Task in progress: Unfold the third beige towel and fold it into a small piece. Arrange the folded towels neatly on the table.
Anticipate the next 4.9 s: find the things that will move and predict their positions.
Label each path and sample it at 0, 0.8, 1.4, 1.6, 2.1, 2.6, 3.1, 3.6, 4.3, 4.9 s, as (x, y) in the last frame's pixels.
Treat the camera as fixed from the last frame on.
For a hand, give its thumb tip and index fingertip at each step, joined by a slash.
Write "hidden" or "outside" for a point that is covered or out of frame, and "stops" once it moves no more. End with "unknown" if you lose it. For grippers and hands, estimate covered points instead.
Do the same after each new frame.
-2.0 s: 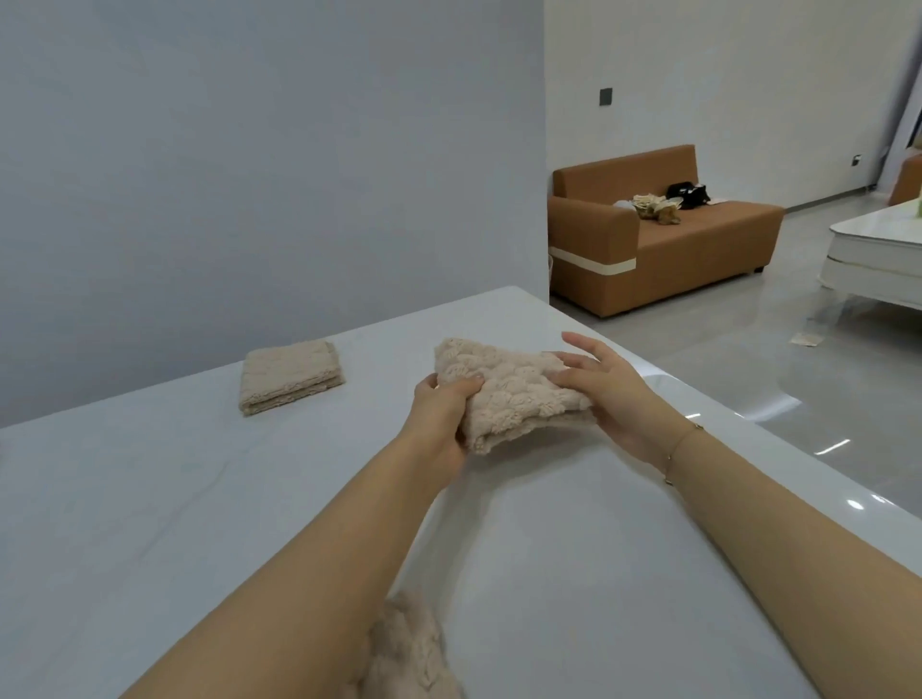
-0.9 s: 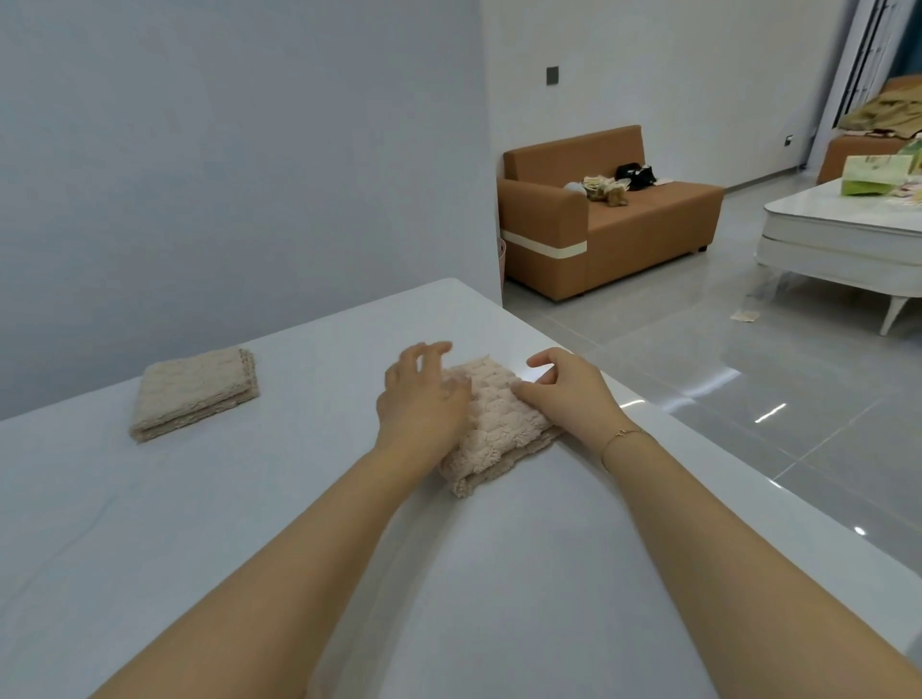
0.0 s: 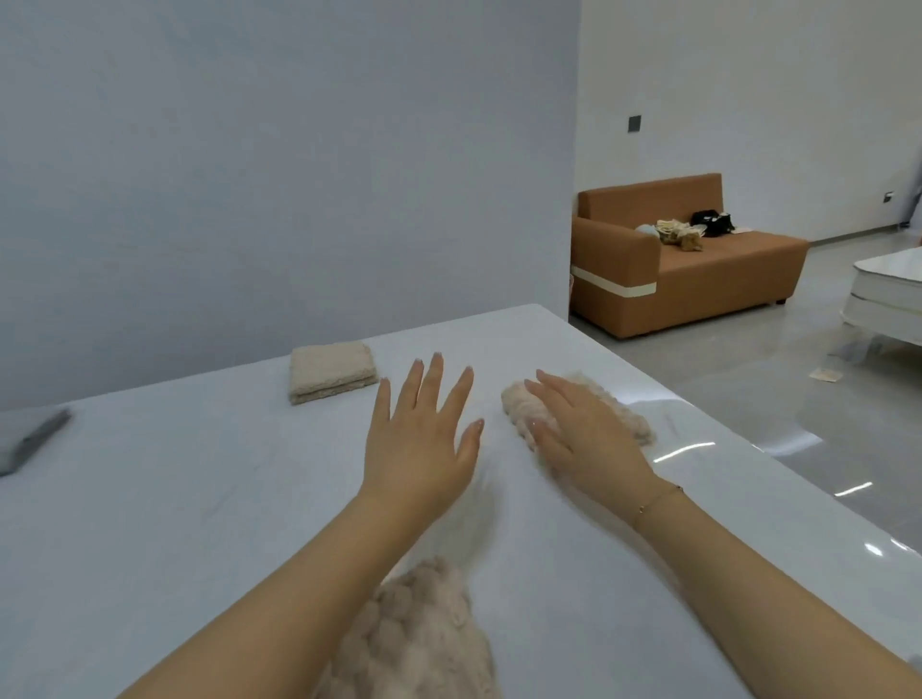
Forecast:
left hand: (480, 411)/(467, 356) outside outside outside outside outside outside outside outside outside
right hand: (527, 415)/(526, 382) outside/(36, 564) outside outside outside outside outside outside outside outside

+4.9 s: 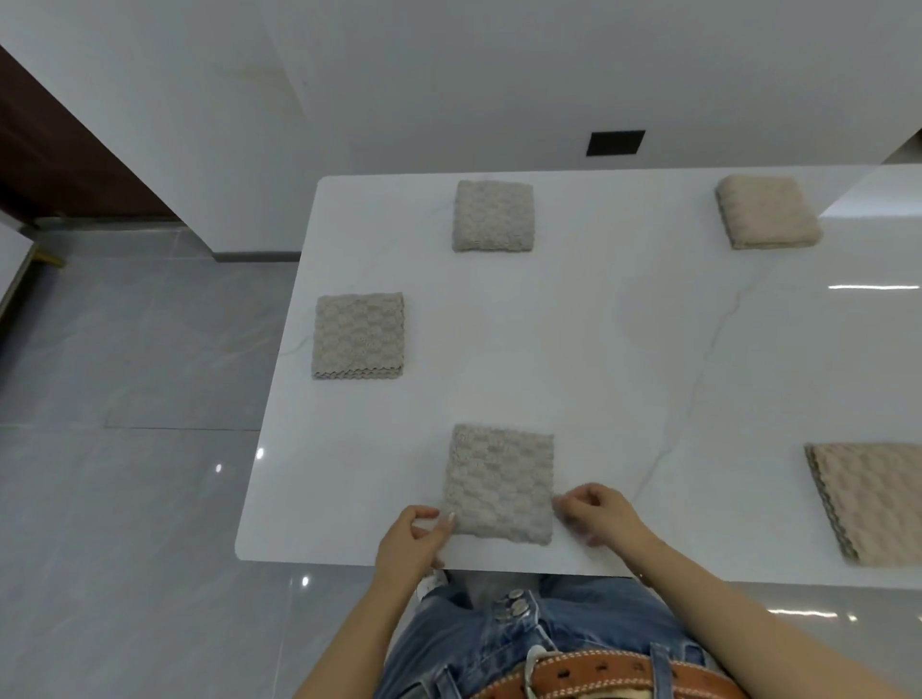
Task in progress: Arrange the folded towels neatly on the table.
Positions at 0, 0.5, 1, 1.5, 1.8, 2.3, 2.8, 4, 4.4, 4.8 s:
left hand: (452, 512)/(440, 513) (452, 508)/(455, 520) (451, 510)/(445, 519) (447, 509)/(424, 500) (490, 482)/(485, 437) (484, 478)/(464, 429) (447, 467)/(453, 446) (301, 455)/(293, 408) (237, 392)/(252, 347) (236, 371)/(268, 334)
right hand: (553, 497)/(562, 508) (536, 489)/(544, 482) (536, 518)/(546, 524) (543, 502)/(549, 490) (503, 498)/(500, 432) (505, 495)/(515, 423) (532, 477)/(529, 468) (385, 463)/(415, 408) (323, 445)/(373, 410) (282, 439)/(341, 415)

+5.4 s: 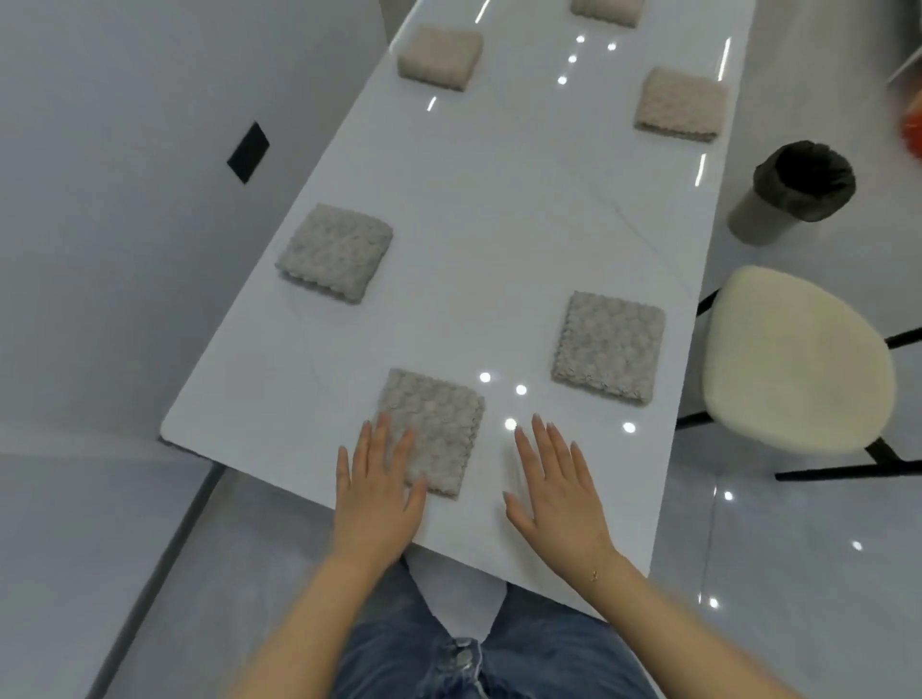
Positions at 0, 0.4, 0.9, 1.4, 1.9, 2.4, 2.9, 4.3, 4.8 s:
gray textured folded towel: (428, 431) (428, 431) (416, 445) (411, 430) (427, 430) (419, 464) (412, 466) (414, 463) (428, 466)
left hand: (423, 475)/(406, 422) (364, 430)/(365, 399) (366, 452)/(359, 446) (384, 429)/(372, 432) (359, 455)/(381, 447) (379, 434)/(378, 417) (382, 445)/(383, 432) (395, 427)/(396, 428) (403, 429)/(400, 410)
right hand: (511, 492)/(525, 431) (448, 465)/(480, 448) (440, 482)/(448, 482) (456, 480)/(451, 484) (454, 408)/(441, 409) (459, 466)/(471, 464) (445, 487)/(458, 487) (447, 471)/(459, 486) (466, 438)/(475, 437)

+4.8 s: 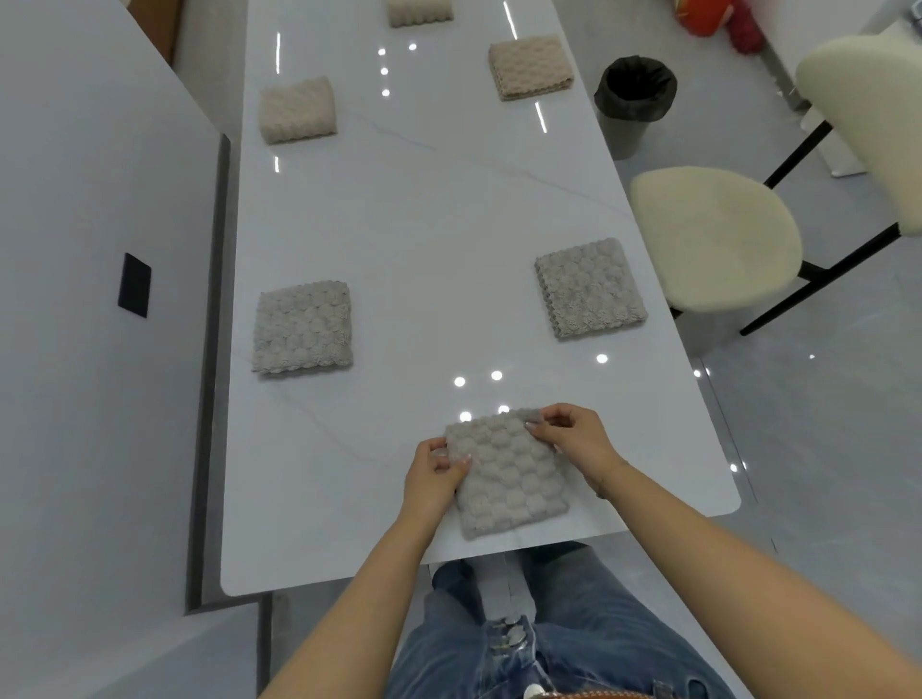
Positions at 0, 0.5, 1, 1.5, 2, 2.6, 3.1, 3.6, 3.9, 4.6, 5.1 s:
gray textured folded towel: (506, 473) (509, 478) (506, 480) (491, 472) (474, 463) (476, 462) (476, 462) (472, 456) stops
left hand: (468, 453)/(452, 439) (469, 484)/(452, 475) (466, 483)/(446, 484) (465, 509)/(458, 521) (443, 498)/(437, 509) (472, 472)/(462, 436) (443, 471)/(434, 441) (433, 466)/(435, 442) (437, 474)/(437, 449) (360, 502)/(344, 447) (233, 440)/(250, 392)
right hand: (526, 429)/(531, 424) (522, 427)/(527, 409) (540, 428)/(547, 417) (540, 494)/(545, 500) (529, 492)/(528, 491) (497, 475)/(496, 428) (540, 465)/(544, 432) (524, 468)/(506, 472) (524, 462)/(531, 437) (430, 487)/(446, 429) (304, 455)/(345, 408)

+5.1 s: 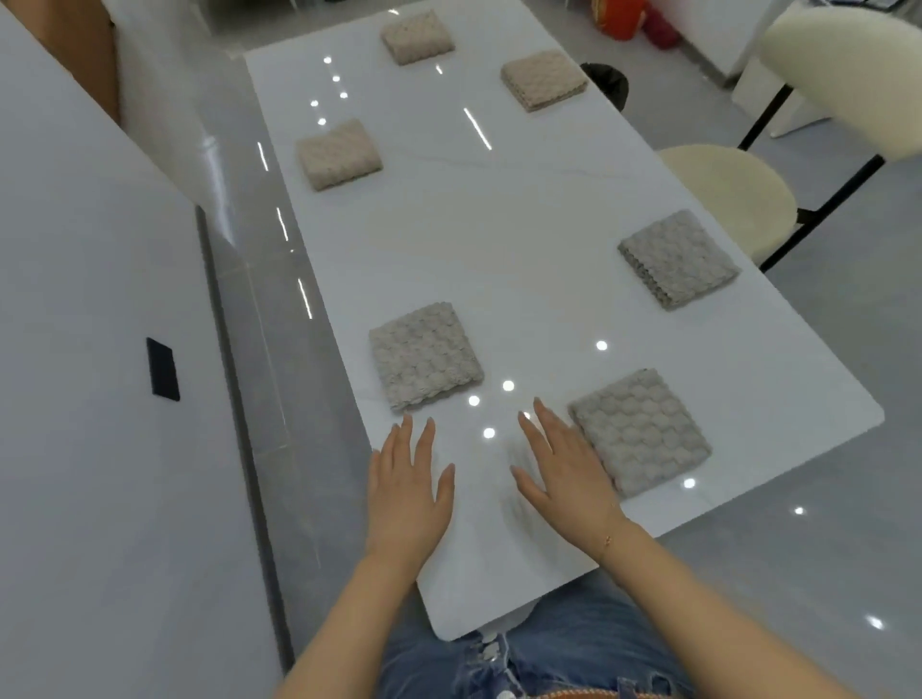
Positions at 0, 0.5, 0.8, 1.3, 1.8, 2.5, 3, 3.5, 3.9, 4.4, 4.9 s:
gray textured folded towel: (425, 355) (425, 355) (425, 355) (425, 355) (412, 363) (467, 331) (422, 352) (414, 370) (414, 368) (413, 371) (414, 358)
left hand: (447, 465)/(427, 419) (397, 444)/(402, 403) (413, 409)/(421, 376) (423, 352)/(459, 339) (437, 371)/(467, 361) (464, 302)/(484, 313) (420, 315)/(421, 323) (416, 328)/(422, 316) (433, 310)/(423, 321) (427, 319)/(427, 319) (412, 321)/(437, 295)
right hand: (515, 464)/(525, 412) (451, 471)/(484, 428) (463, 463)/(500, 428) (420, 415)/(466, 414) (406, 402)/(448, 413) (462, 351)/(468, 352) (434, 340)/(453, 352) (442, 379)/(446, 394) (452, 374)/(443, 389) (432, 381)/(444, 394) (412, 374)/(460, 372)

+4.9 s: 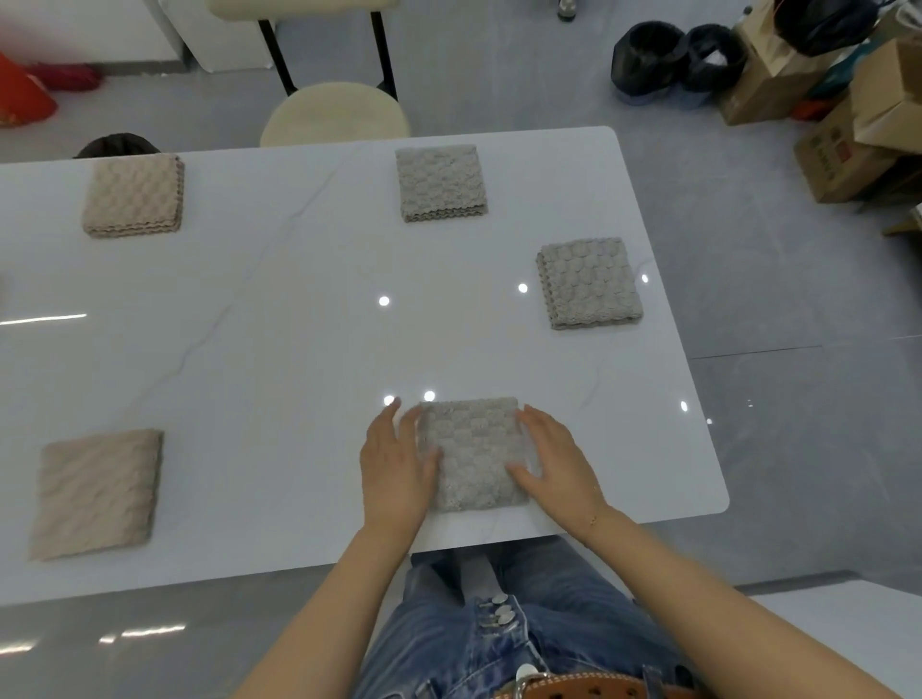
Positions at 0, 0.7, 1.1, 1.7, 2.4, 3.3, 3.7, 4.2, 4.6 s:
beige textured folded towel: (98, 493) (98, 493) (98, 493) (98, 493) (98, 493) (98, 493) (88, 494) outside outside
left hand: (436, 442)/(414, 405) (453, 471)/(420, 427) (448, 492)/(451, 465) (445, 492)/(437, 463) (338, 468)/(306, 430) (48, 497)/(39, 460) (59, 473)/(78, 455) outside/(8, 437) outside
right hand: (506, 457)/(517, 405) (515, 472)/(526, 431) (522, 488)/(518, 461) (519, 491)/(517, 467) (411, 459)/(408, 399) (144, 487)/(172, 451) (107, 465)/(140, 462) outside outside

